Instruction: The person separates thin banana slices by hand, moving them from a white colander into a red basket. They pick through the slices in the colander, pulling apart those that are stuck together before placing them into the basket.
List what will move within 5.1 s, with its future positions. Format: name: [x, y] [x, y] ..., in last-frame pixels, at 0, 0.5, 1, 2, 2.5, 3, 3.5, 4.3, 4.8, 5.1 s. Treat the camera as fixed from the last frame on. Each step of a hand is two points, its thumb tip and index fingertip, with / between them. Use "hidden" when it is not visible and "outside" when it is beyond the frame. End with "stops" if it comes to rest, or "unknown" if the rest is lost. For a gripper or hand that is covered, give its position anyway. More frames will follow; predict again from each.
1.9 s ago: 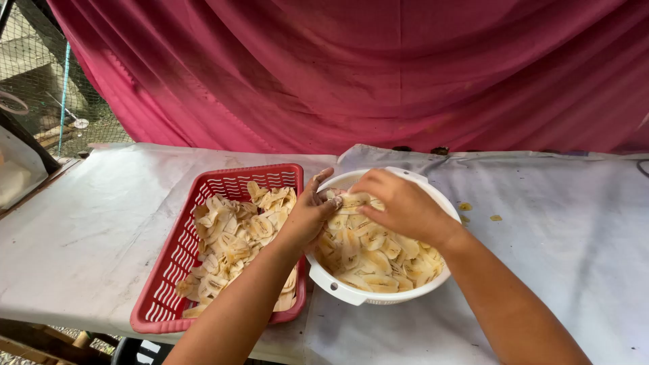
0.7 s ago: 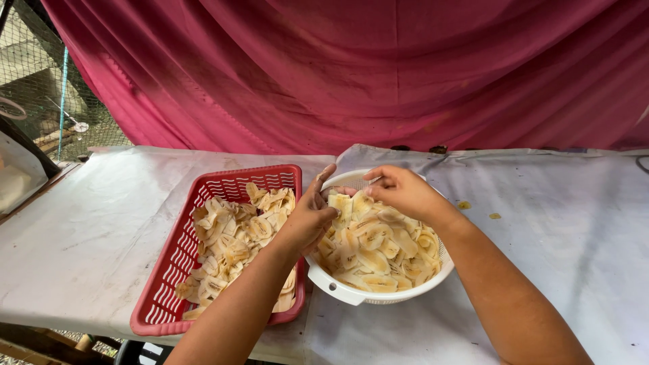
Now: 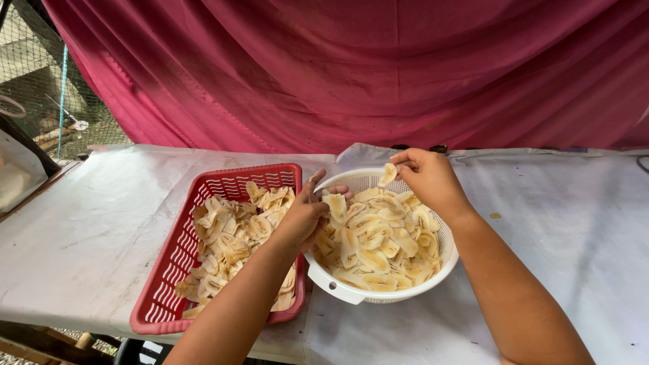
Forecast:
small clump of banana slices: [335, 207] [340, 203] [347, 205] [342, 201] [346, 204] [349, 204] [349, 204] [355, 211] stops
left hand: [328, 211]/[320, 173] [337, 207]/[329, 172] [341, 216]/[337, 171] [340, 204]/[334, 174] [344, 208]/[335, 172] [342, 205]/[351, 197] [344, 203]/[349, 200] [353, 214]/[357, 207] [343, 205]/[350, 188] [343, 205]/[347, 185]
right hand: [397, 169]/[391, 161] [354, 226]/[344, 205] [362, 196]/[354, 189] [354, 215]/[349, 206] [363, 205]/[350, 191] [363, 189]/[359, 176] [359, 197]/[353, 186] [364, 199]/[355, 191] [383, 197]/[381, 187] [366, 215]/[352, 195]

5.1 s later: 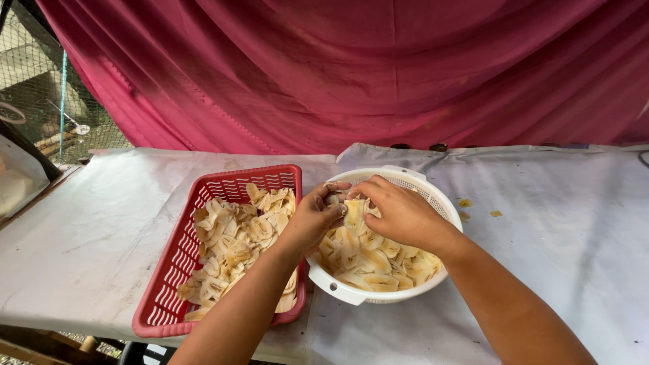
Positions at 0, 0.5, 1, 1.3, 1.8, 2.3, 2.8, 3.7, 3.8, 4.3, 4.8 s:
small clump of banana slices: [353, 211] [348, 210] [348, 210] [346, 210] [348, 207] [359, 193] [362, 198] [356, 211] [357, 209] hidden hidden
left hand: [343, 208]/[348, 187] [342, 205]/[344, 184] [341, 207]/[344, 184] [341, 208]/[344, 185] [338, 200]/[344, 181] [353, 219]/[352, 180] [352, 221]/[354, 210] [345, 218]/[351, 209] [343, 218]/[350, 209] [332, 214]/[338, 202] [293, 170]/[299, 155]
right hand: [367, 218]/[353, 198] [364, 219]/[351, 205] [363, 219]/[354, 208] [363, 225]/[353, 212] [355, 214]/[354, 208] [368, 183]/[368, 180] [372, 182]/[377, 163] [368, 197]/[362, 188] [378, 193]/[372, 184] [393, 194]/[393, 189] [385, 191]/[386, 187]

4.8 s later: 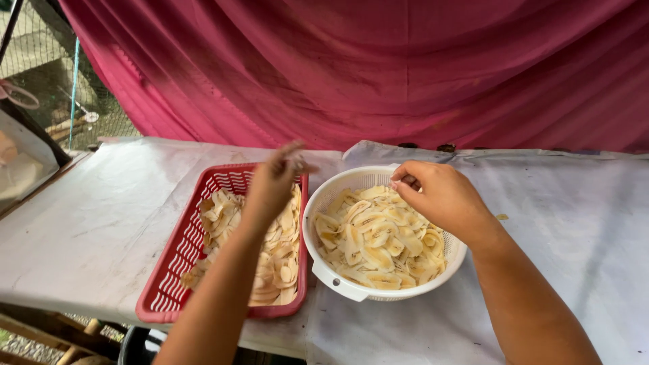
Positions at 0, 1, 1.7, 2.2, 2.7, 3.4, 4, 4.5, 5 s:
large clump of banana slices: hidden hidden [223, 172] [228, 164] [214, 183] [325, 163] [310, 164] [325, 174] [337, 179]
left hand: [299, 161]/[305, 147] [236, 214]/[230, 204] [208, 178]/[212, 175] [208, 170]/[216, 163] [193, 184]/[207, 175] [313, 164]/[322, 141] [301, 164]/[307, 150] [317, 172]/[322, 157] [329, 180]/[340, 160]
right hand: [393, 184]/[394, 181] [448, 164]/[448, 142] [445, 181]/[441, 167] [393, 194]/[389, 185] [381, 201]/[378, 190] [362, 191]/[358, 192] [399, 176]/[393, 171] [383, 197]/[380, 186] [369, 201]/[366, 194]

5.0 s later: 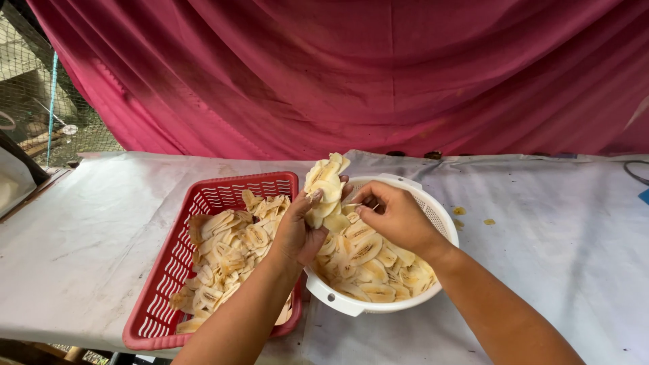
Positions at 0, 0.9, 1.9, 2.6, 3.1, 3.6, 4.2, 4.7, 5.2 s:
large clump of banana slices: [327, 191] [330, 196] [312, 187] [328, 194] [345, 203] [347, 204] [348, 206] [348, 202] [354, 216]
left hand: [319, 191]/[329, 171] [319, 200]/[341, 175] [306, 188]/[315, 174] [320, 195]/[324, 176] [338, 217]/[344, 190] [342, 219]/[347, 190] [345, 214]/[347, 195] [338, 219]/[337, 187] [345, 236]/[354, 196]
right hand: [359, 211]/[355, 204] [352, 218]/[344, 209] [391, 193]/[380, 184] [397, 191]/[394, 180] [364, 222]/[352, 203] [389, 197]/[383, 191] [359, 225]/[359, 208] [388, 231]/[374, 225] [367, 231]/[368, 217]

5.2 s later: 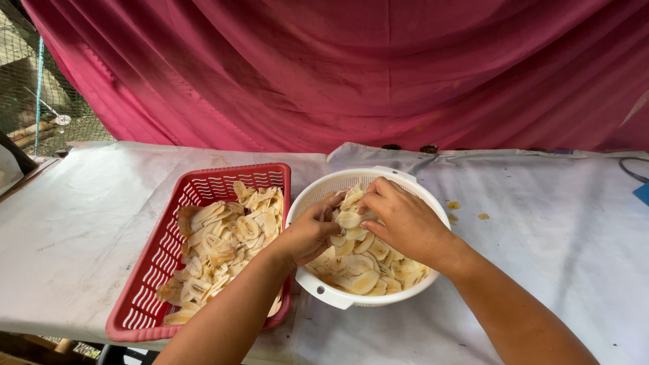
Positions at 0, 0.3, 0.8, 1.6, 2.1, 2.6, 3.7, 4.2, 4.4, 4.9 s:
large clump of banana slices: [350, 212] [349, 206] [350, 209] [355, 213] [349, 210] [350, 197] [341, 200] [342, 195] [338, 193] [343, 196]
short curled banana slice: hidden hidden hidden hidden hidden hidden [348, 216] [392, 166] hidden hidden
left hand: [340, 232]/[350, 191] [338, 227]/[346, 189] [339, 226]/[346, 191] [343, 234]/[353, 193] [342, 212]/[348, 185] [343, 217]/[341, 177] [339, 222]/[328, 178] [335, 218]/[326, 172] [327, 207]/[322, 170] [333, 212]/[329, 170]
right hand: [363, 227]/[364, 213] [365, 230]/[368, 222] [365, 226]/[362, 209] [372, 196]/[366, 192] [371, 196]/[365, 191] [381, 179]/[374, 180] [354, 210]/[348, 208] [411, 158]/[402, 159] [387, 197]/[388, 193] [359, 216]/[356, 209]

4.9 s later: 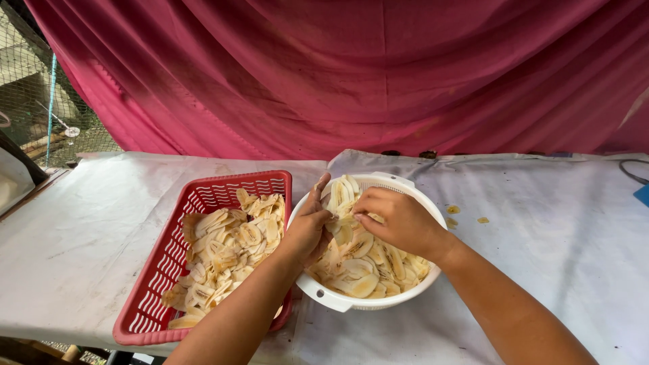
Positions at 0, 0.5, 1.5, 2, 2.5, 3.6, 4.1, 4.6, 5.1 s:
large clump of banana slices: [343, 201] [338, 194] [342, 199] [328, 192] [345, 206] [343, 208] [343, 205] [350, 224] [349, 221]
left hand: [333, 217]/[329, 175] [324, 213]/[318, 172] [332, 219]/[326, 172] [324, 213]/[311, 169] [331, 218]/[335, 176] [340, 225]/[336, 178] [333, 219]/[332, 177] [344, 230]/[353, 187] [341, 230]/[356, 188]
right hand: [358, 220]/[355, 212] [391, 179]/[385, 177] [385, 196]/[381, 181] [390, 201]/[390, 188] [362, 222]/[359, 217] [354, 237]/[354, 221] [386, 212]/[378, 202] [362, 215]/[363, 205] [360, 214]/[363, 199]

